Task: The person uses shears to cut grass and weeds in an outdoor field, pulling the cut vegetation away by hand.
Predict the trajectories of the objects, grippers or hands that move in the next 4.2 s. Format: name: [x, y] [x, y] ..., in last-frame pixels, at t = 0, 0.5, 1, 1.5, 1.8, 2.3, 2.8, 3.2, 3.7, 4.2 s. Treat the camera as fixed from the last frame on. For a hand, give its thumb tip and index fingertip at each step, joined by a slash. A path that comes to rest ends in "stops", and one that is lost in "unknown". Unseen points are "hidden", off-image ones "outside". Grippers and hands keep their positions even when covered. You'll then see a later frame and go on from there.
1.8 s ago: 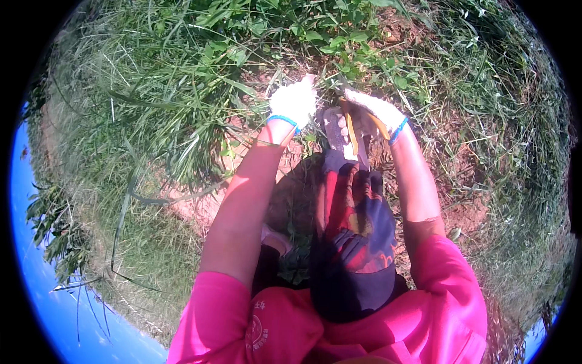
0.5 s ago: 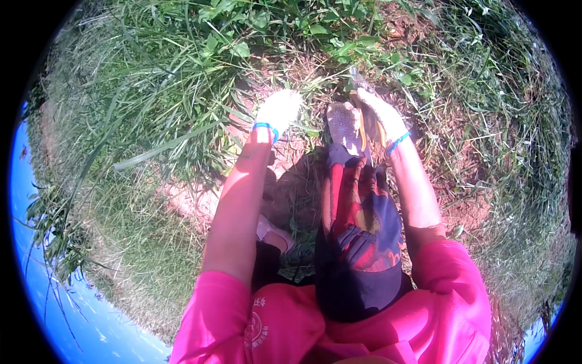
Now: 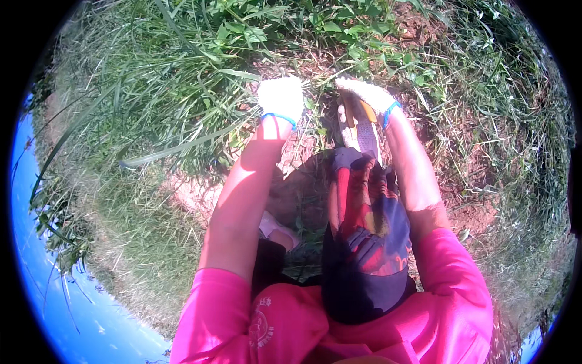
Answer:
orange-handled pruning shears: [349, 96] [363, 59] [332, 69] [367, 96] [351, 107] [357, 103] [358, 83] [393, 95] [398, 107] hidden
bunch of grass and weeds: [306, 89] [314, 86] [303, 88] [305, 89] [314, 94] [309, 111] [307, 126] [303, 113] [340, 118] [227, 154]
left hand: [295, 92]/[288, 90] [300, 95]/[312, 71] [301, 81]/[310, 64] [300, 99]/[292, 97] [318, 100]/[308, 100] [311, 107]/[316, 116] [305, 125]/[315, 129] [325, 129]/[315, 131] [355, 132]/[342, 126] [249, 186]/[250, 186]
right hand: [337, 87]/[339, 97] [365, 68]/[374, 64] [339, 75]/[341, 74] [350, 108]/[371, 107] [345, 93]/[342, 112] [344, 102]/[349, 113] [342, 83]/[354, 99] [379, 101]/[376, 103] [391, 113]/[387, 112] [432, 144]/[424, 140]

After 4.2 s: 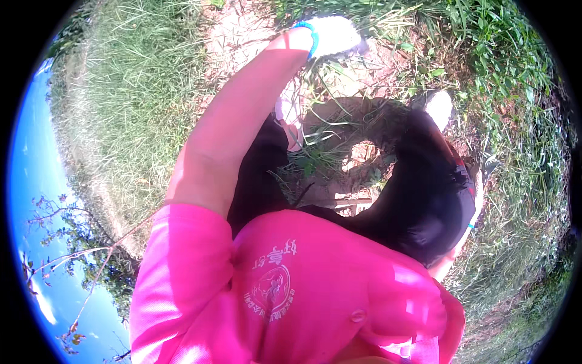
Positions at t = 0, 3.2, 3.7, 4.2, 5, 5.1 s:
orange-handled pruning shears: hidden hidden outside [143, 66] [189, 23] [191, 25]
left hand: [358, 60]/[346, 62] [273, 192]/[275, 195] [282, 213]/[285, 215] [221, 177]/[227, 175] [180, 44]/[188, 47] [181, 44]/[190, 48]

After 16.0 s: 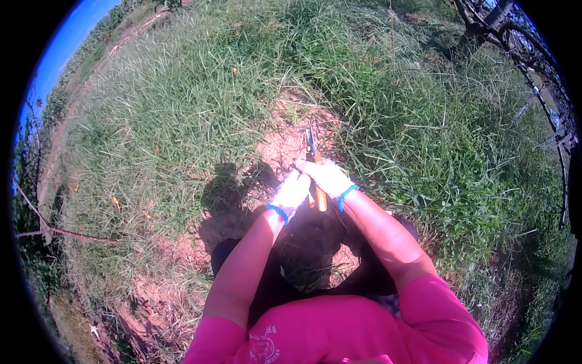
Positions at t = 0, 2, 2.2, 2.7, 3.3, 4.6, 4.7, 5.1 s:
orange-handled pruning shears: [316, 161] [326, 162] [322, 161] [323, 160] [327, 159] [325, 158] [325, 158] [329, 155]
left hand: [307, 177]/[310, 174] [315, 174]/[318, 170] [315, 172]/[316, 171] [317, 171]/[314, 168] [323, 175]/[321, 165] [325, 178]/[326, 171] [326, 178]/[326, 171] [324, 174]/[323, 159]
right hand: [298, 164]/[300, 176] [302, 161]/[306, 169] [304, 161]/[305, 164] [307, 158]/[310, 165] [310, 153]/[309, 160] [309, 158]/[310, 161] [309, 157]/[310, 161] [313, 155]/[311, 157]

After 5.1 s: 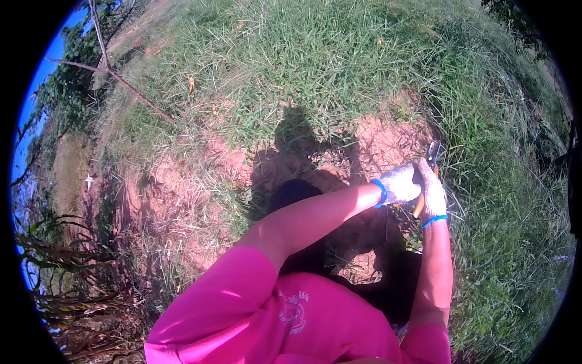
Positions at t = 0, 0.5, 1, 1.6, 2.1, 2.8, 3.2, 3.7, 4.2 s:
orange-handled pruning shears: [430, 173] [436, 177] [493, 202] [439, 343] [398, 316] [446, 282] [437, 286] [426, 289] [439, 277]
bunch of long green grass: hidden hidden hidden [454, 235] [454, 235] [445, 263] [461, 238] [453, 233] [446, 234]
left hand: [422, 186]/[427, 173] [415, 161]/[405, 157] [412, 144]/[407, 139] [420, 159]/[420, 149] [395, 212]/[390, 207] [418, 269]/[425, 271] [447, 263]/[456, 256] [445, 245]/[452, 244] [428, 245]/[441, 243]
right hand: [420, 164]/[414, 163] [437, 156]/[430, 163] [500, 190]/[494, 188] [432, 333]/[438, 337] [395, 308]/[389, 311] [442, 277]/[442, 281] [431, 253]/[432, 257] [427, 285]/[419, 284] [445, 266]/[437, 270]

